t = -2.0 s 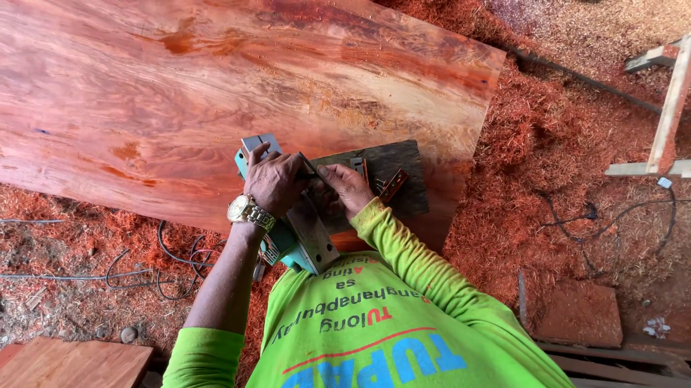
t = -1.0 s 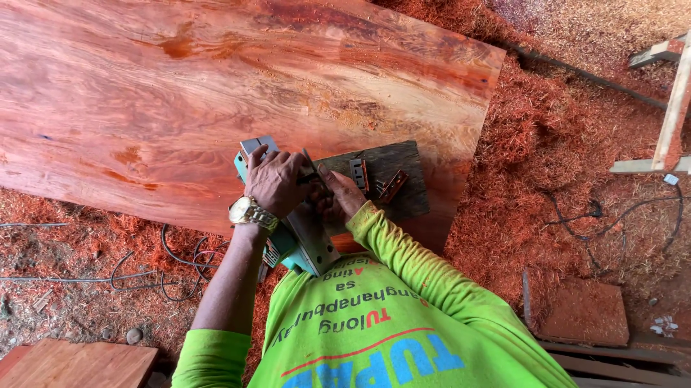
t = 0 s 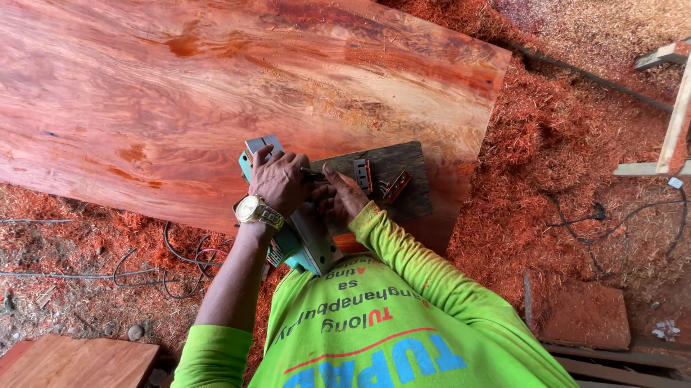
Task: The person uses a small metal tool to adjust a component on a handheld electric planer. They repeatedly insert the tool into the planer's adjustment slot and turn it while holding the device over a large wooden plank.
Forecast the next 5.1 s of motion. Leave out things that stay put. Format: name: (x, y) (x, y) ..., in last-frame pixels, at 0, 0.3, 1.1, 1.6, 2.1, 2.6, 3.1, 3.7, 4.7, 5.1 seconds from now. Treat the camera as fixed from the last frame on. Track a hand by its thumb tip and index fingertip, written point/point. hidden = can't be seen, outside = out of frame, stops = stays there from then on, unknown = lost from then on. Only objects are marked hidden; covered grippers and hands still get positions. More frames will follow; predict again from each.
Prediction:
metal T-handle socket wrench: (314, 177) (316, 177) (320, 179) (316, 179) (315, 176) (316, 178) (315, 178) (323, 176) (418, 158) (433, 178)
left hand: (312, 184)/(303, 173) (314, 189)/(308, 172) (313, 191)/(306, 171) (310, 189)/(306, 171) (313, 193)/(304, 169) (306, 191)/(304, 166) (314, 194)/(307, 166) (307, 190)/(298, 179) (350, 163)/(346, 162) (372, 168)/(377, 167)
right hand: (329, 168)/(319, 175) (329, 166)/(320, 174) (328, 165)/(317, 173) (327, 166)/(320, 173) (324, 167)/(316, 173) (325, 166)/(316, 173) (327, 163)/(316, 171) (326, 161)/(318, 167) (419, 155)/(425, 144) (435, 178)/(440, 173)

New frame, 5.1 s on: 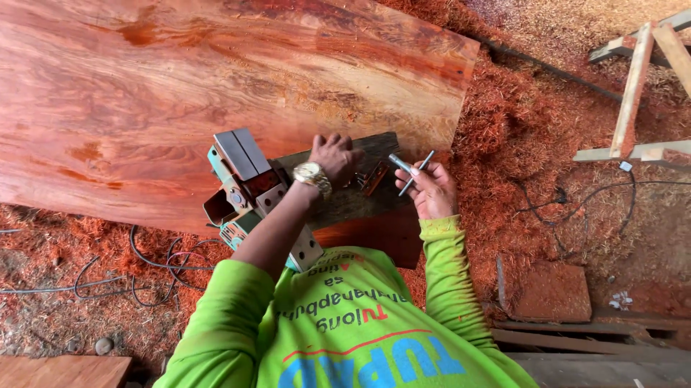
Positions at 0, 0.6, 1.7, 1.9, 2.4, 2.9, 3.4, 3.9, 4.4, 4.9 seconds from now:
teal electric planer: (262, 203) (262, 208) (265, 206) (266, 206) (260, 203) (244, 207) (241, 212) (237, 216) (244, 212) (245, 215)
metal T-handle socket wrench: (411, 171) (289, 175) (280, 179) (269, 180) (272, 175) (259, 168) (258, 165) (253, 167) (249, 169) hidden
left hand: (350, 162)/(355, 162) (241, 195)/(207, 166) (246, 200)/(215, 171) (247, 200)/(217, 170) (253, 197)/(223, 166) (243, 200)/(216, 165) (244, 204)/(208, 169) (262, 157)/(210, 125) (260, 151)/(235, 129) (247, 161)/(231, 138)
right hand: (413, 170)/(418, 165) (288, 175)/(289, 161) (276, 178)/(277, 173) (269, 181)/(264, 175) (271, 180)/(273, 167) (258, 178)/(263, 172) (259, 179)/(268, 169) (243, 184)/(252, 187) (250, 180)/(259, 173) (267, 172)/(258, 184)

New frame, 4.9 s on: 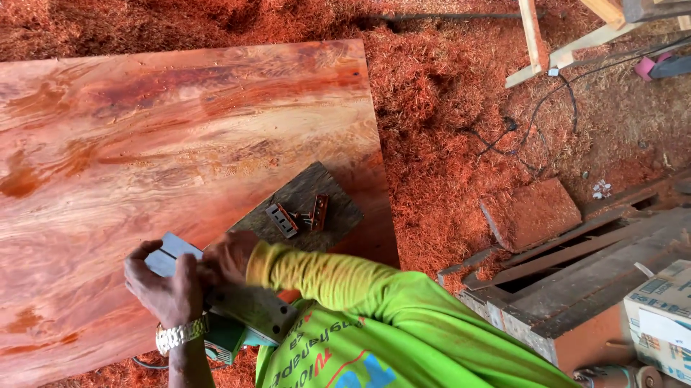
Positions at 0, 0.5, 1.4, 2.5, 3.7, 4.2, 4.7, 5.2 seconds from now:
left hand: (183, 258)/(159, 245) (155, 260)/(131, 247) (204, 281)/(203, 265) (218, 271)/(201, 267) (228, 281)/(219, 268) (229, 279)/(209, 261) (221, 269)/(202, 269) (226, 274)/(206, 264)
right hand: (215, 253)/(214, 266) (204, 252)/(207, 245) (223, 269)/(202, 264) (217, 249)/(220, 243) (224, 244)/(221, 240) (215, 252)/(214, 240) (211, 253)/(212, 243) (209, 251)/(209, 243)

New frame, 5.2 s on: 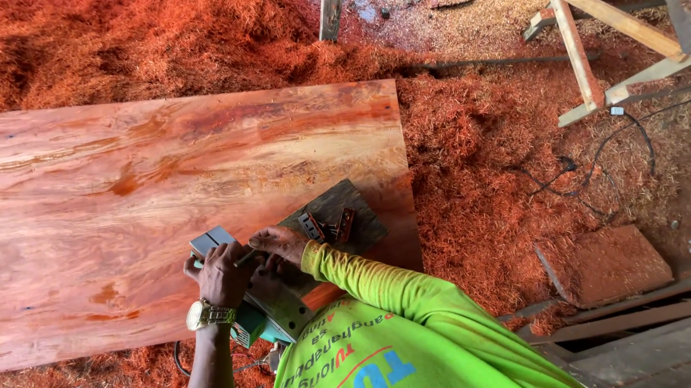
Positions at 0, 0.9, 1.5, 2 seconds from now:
left hand: (263, 261)/(248, 251) (255, 264)/(255, 249) (242, 270)/(248, 247) (257, 261)/(238, 250)

